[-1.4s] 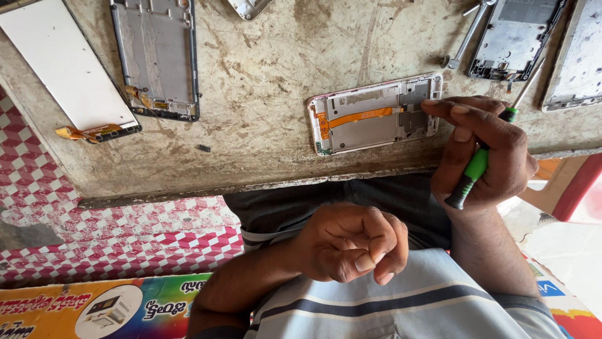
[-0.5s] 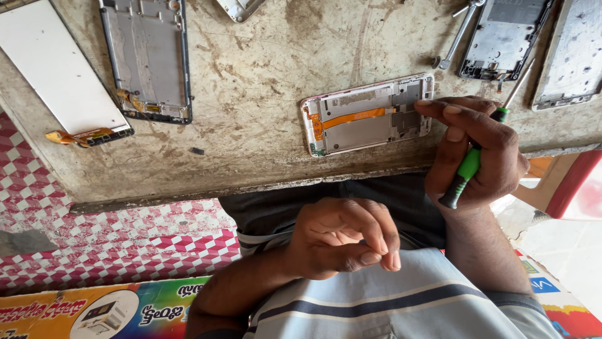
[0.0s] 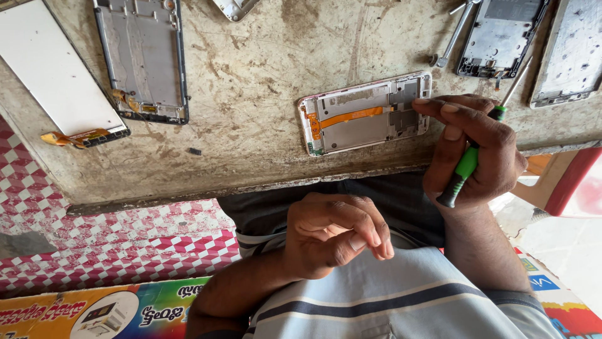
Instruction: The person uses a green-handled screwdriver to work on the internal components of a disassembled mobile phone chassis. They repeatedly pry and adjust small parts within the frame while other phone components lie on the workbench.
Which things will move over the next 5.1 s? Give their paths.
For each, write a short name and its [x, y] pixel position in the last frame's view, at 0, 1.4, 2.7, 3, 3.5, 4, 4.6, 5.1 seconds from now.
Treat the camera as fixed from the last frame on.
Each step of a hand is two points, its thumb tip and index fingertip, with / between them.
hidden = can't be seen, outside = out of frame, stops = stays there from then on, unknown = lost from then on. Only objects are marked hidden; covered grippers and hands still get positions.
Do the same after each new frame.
green-handled screwdriver: [471, 155] [456, 156] [397, 115] [410, 122] [447, 140] [478, 140] [470, 130] [497, 134]
white phone chassis with orange flex cable: [365, 114] [365, 114] [351, 106] [354, 109] [378, 116] [398, 123] [368, 137] [385, 138]
left hand: [363, 238]/[374, 239] [295, 233]/[328, 174] [316, 107]/[314, 67] [309, 116]/[305, 78] [328, 131]/[320, 98] [340, 142]/[340, 113] [316, 140]/[295, 109] [304, 137]/[292, 112]
right hand: [463, 116]/[458, 111] [493, 120]/[443, 104] [373, 120]/[389, 101] [384, 125]/[400, 103] [420, 133]/[419, 119] [434, 135]/[447, 110] [410, 127]/[447, 103] [442, 130]/[476, 115]

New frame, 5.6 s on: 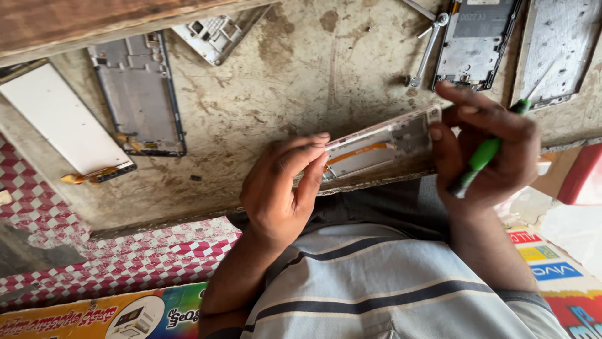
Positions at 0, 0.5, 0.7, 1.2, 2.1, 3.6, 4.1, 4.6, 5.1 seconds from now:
green-handled screwdriver: [495, 141] [440, 185] [414, 181] [388, 187] [394, 190] [399, 187] [400, 189] [410, 181] [404, 181]
white phone chassis with orange flex cable: [376, 148] [365, 135] [367, 131] stops
left hand: [323, 151]/[317, 143] [328, 147]/[323, 137] [324, 147]/[323, 134] [323, 150]/[321, 139] [324, 148]/[325, 137] stops
right hand: [446, 125]/[478, 116] [428, 183]/[416, 141] [385, 154]/[394, 148] [363, 161]/[358, 159] [370, 159]/[369, 161] [372, 160]/[377, 159] [377, 158]/[380, 161] [384, 150]/[390, 155] [381, 145]/[384, 153]

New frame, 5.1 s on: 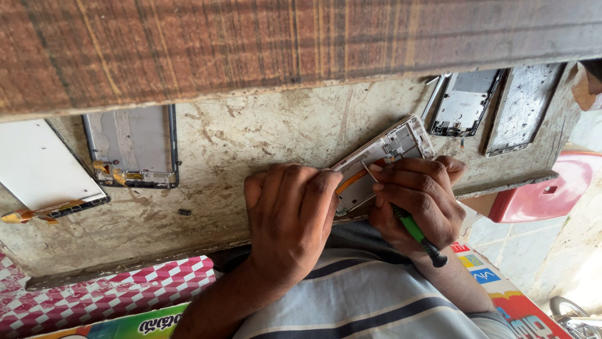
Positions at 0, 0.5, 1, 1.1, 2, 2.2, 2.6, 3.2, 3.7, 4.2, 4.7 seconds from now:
green-handled screwdriver: [403, 216] [411, 211] [403, 219] [413, 217] [423, 235] [473, 215] [474, 161] [451, 134] [506, 164] [388, 226] [402, 210]
white phone chassis with orange flex cable: [373, 168] [373, 168] [361, 168] [355, 170] [354, 167] [353, 168] [357, 164] [344, 166] [348, 162] [349, 170] [347, 165]
left hand: [330, 180]/[335, 170] [330, 177]/[335, 170] [319, 179]/[326, 167] [311, 179]/[320, 167] [352, 200]/[348, 191] [335, 200]/[320, 188] [367, 204]/[340, 147] [351, 188]/[338, 146] [356, 188]/[338, 144] [303, 205]/[280, 194] [346, 190]/[331, 154]
right hand: [378, 179]/[384, 188] [389, 174]/[395, 180] [379, 193]/[389, 189] [389, 192]/[400, 188] [399, 230]/[403, 217] [468, 238]/[459, 192] [435, 145]/[442, 141] [397, 132]/[413, 132] [464, 164]/[473, 130] [365, 202]/[370, 190] [371, 182]/[380, 174]

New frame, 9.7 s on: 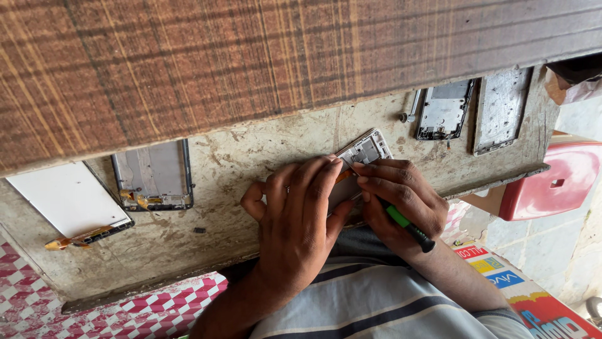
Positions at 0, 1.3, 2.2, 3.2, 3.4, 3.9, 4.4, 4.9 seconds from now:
green-handled screwdriver: [390, 209] [384, 215] [389, 214] [385, 216] [388, 215] [388, 214] [393, 210] [402, 190]
white phone chassis with orange flex cable: [343, 177] [343, 177] [343, 176] [341, 176] [342, 176] [342, 176] [345, 173] [330, 176]
left hand: [347, 203]/[336, 159] [348, 200]/[335, 158] [342, 208]/[333, 160] [343, 205]/[335, 159] [342, 207]/[334, 158] [343, 209]/[336, 159] [338, 207]/[332, 158] [309, 185]/[306, 149]
right hand: [364, 183]/[364, 177] [355, 191]/[356, 181] [361, 194]/[360, 180] [356, 193]/[356, 180] [360, 190]/[360, 180] [361, 187]/[358, 178] [365, 187]/[363, 179] [380, 201]/[379, 159]

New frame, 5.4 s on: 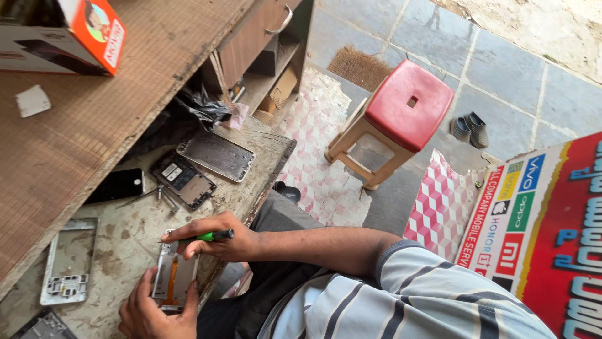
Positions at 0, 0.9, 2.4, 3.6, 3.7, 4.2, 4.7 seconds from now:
green-handled screwdriver: [202, 237] [198, 244] [202, 253] stops
white phone chassis with orange flex cable: [176, 270] [180, 269] [195, 264] stops
left hand: [193, 285]/[151, 271] [207, 284]/[160, 270] [217, 286]/[180, 267] [215, 284]/[176, 273] stops
right hand: [191, 260]/[170, 238] [184, 259]/[176, 255] [187, 268]/[181, 267] stops

